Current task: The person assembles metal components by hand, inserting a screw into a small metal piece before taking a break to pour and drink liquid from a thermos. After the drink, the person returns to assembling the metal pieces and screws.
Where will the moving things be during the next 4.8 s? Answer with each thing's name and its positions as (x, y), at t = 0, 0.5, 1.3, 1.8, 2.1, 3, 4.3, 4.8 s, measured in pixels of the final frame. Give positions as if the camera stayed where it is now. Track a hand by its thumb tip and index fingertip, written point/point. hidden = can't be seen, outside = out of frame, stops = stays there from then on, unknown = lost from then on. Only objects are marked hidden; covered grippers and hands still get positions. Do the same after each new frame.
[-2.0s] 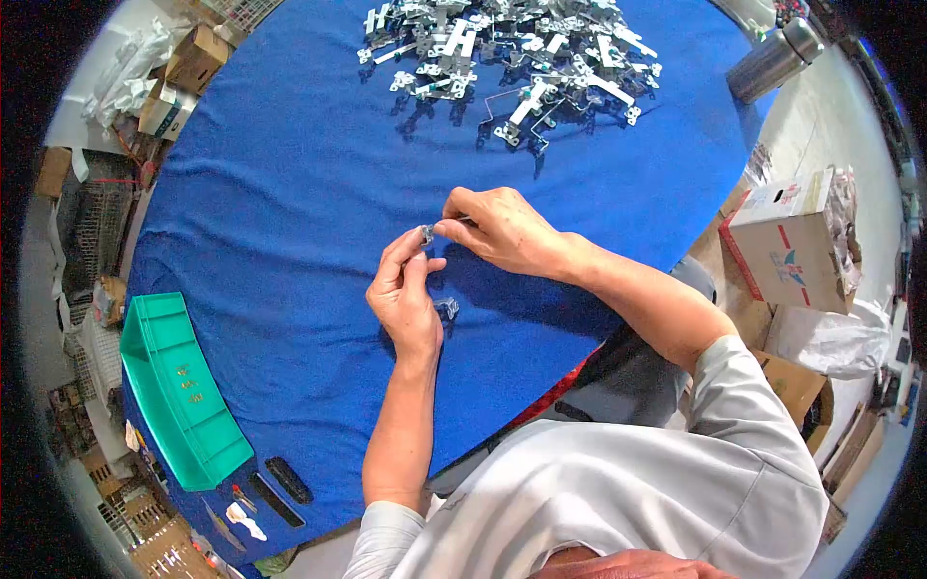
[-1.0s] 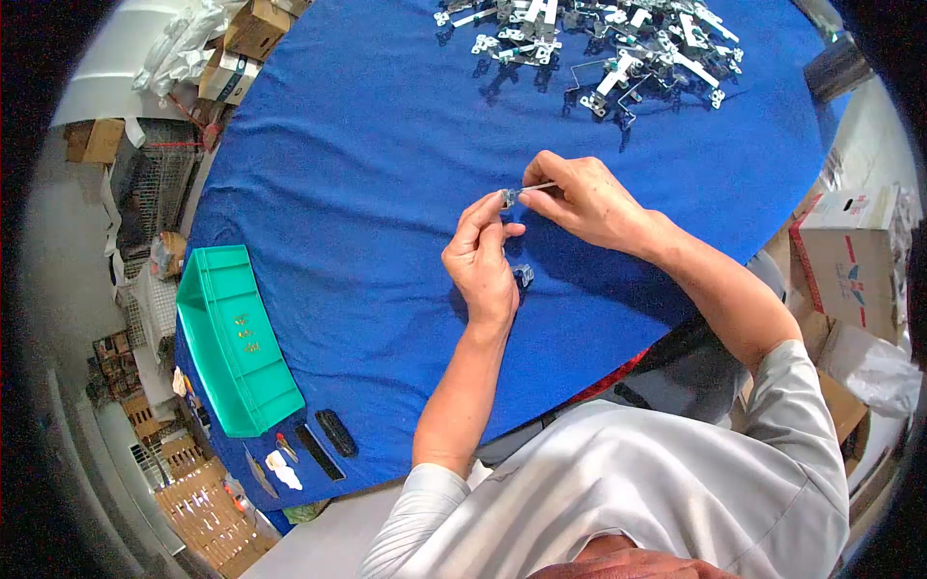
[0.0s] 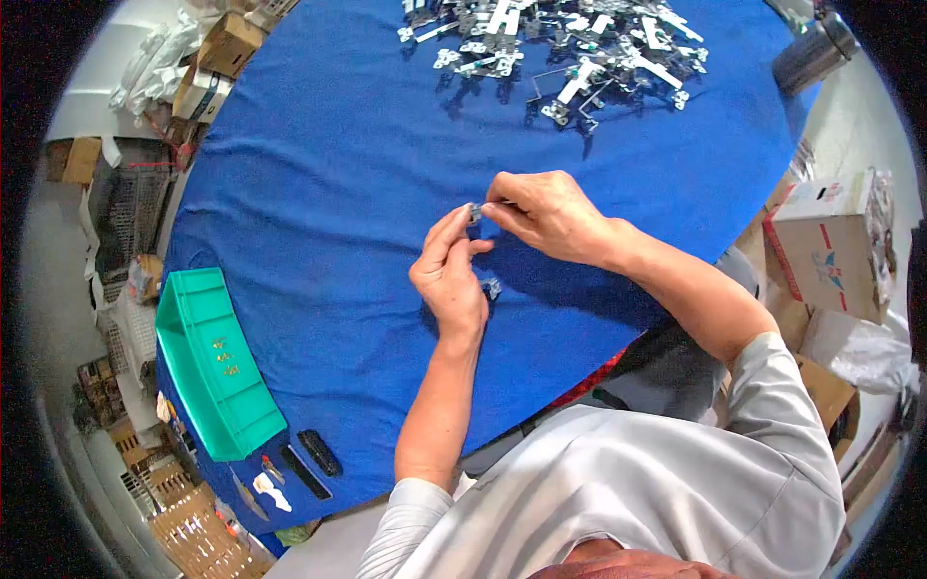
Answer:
thin pen-like metal tool: (504, 203) (503, 203) (505, 207) (502, 205) (499, 205) (508, 201) (485, 221) (497, 213)
left hand: (461, 230)/(466, 207) (462, 233)/(465, 206) (462, 229)/(467, 208) (465, 231)/(472, 207) (462, 229)/(467, 206) (462, 231)/(467, 208) (453, 226)/(443, 204) (430, 220)/(414, 195)
right hand: (490, 212)/(505, 205) (489, 213)/(501, 205) (490, 215)/(499, 203) (487, 214)/(504, 209) (480, 214)/(493, 205) (486, 210)/(500, 200) (483, 235)/(482, 222) (485, 221)/(495, 211)

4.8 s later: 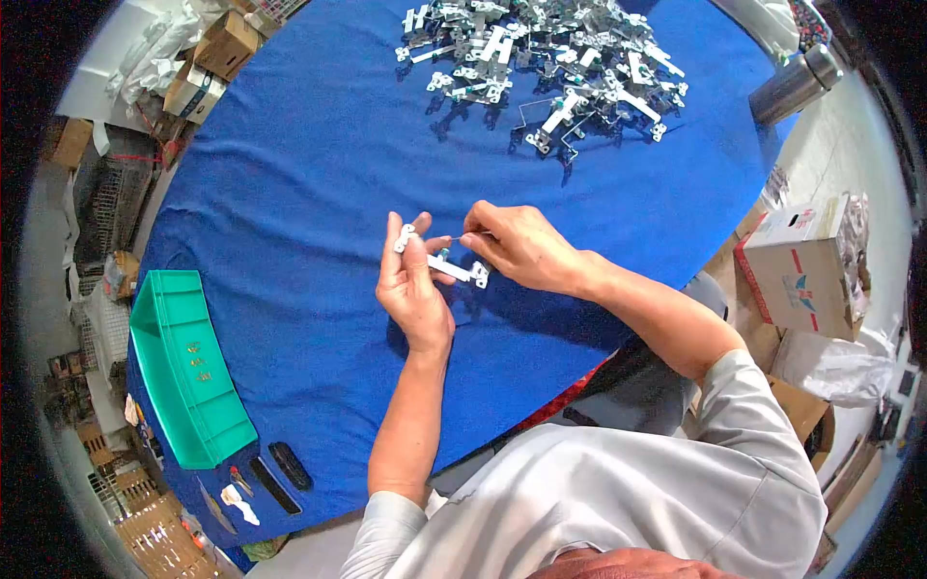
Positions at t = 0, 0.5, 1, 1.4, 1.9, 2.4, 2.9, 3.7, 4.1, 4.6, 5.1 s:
thin pen-like metal tool: (478, 234) (482, 211) (481, 226) stops
left hand: (414, 237)/(399, 212) (426, 240)/(423, 215) (444, 243)/(439, 225) stops
right hand: (467, 241)/(477, 232) (477, 221)/(478, 209) (477, 236)/(480, 226) (476, 238)/(488, 225) (477, 241)/(489, 228) (476, 238)/(485, 226) (473, 242)/(485, 230) stops

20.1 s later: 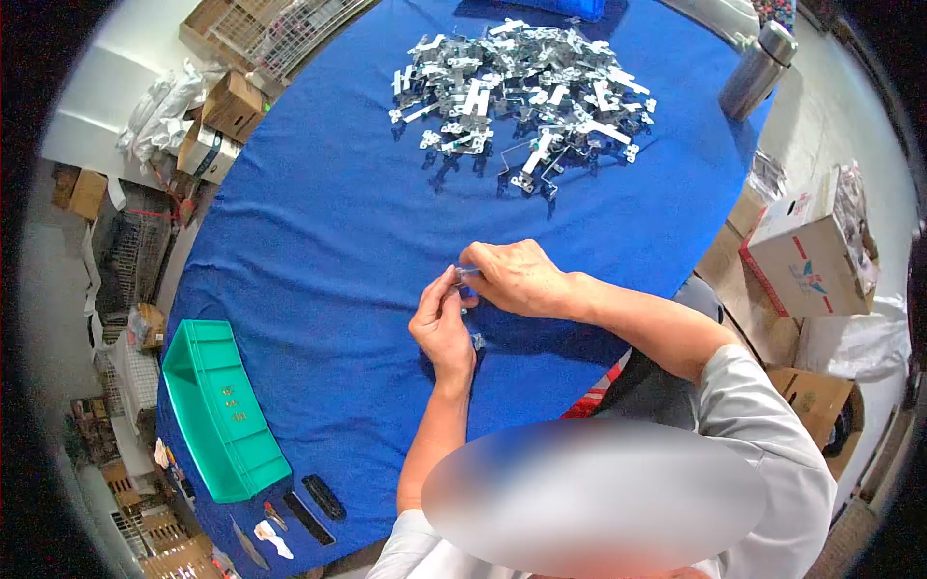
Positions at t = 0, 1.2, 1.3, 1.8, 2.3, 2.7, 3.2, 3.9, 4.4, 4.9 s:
small metal hinge bracket: (465, 310) (464, 309) (464, 308) (457, 309) (361, 351) (308, 374) (263, 394) stops
thin pen-like metal tool: (475, 271) (478, 268) (479, 270) (479, 267) (490, 301) (489, 297) (507, 301) stops
stainless steel thermos: (758, 71) (758, 71) (758, 71) (758, 71) (758, 71) (758, 71) (758, 71) (748, 74) (818, 168) (795, 375)
left hand: (453, 287)/(451, 267) (451, 286)/(453, 269) (450, 287)/(453, 269) (445, 287)/(444, 268) (292, 335)/(292, 318) (256, 379)/(254, 360) (326, 349)/(313, 332) (393, 417)/(379, 400) (535, 359)/(535, 316) (795, 390)/(837, 377)
right hand: (469, 276)/(476, 265) (470, 279)/(480, 268) (468, 277)/(478, 268) (478, 275)/(486, 265) (495, 308)/(496, 293) (494, 310)/(495, 289) (586, 169)/(605, 109) (731, 61)/(762, 65) (807, 160)/(832, 149) (762, 379)/(805, 355)

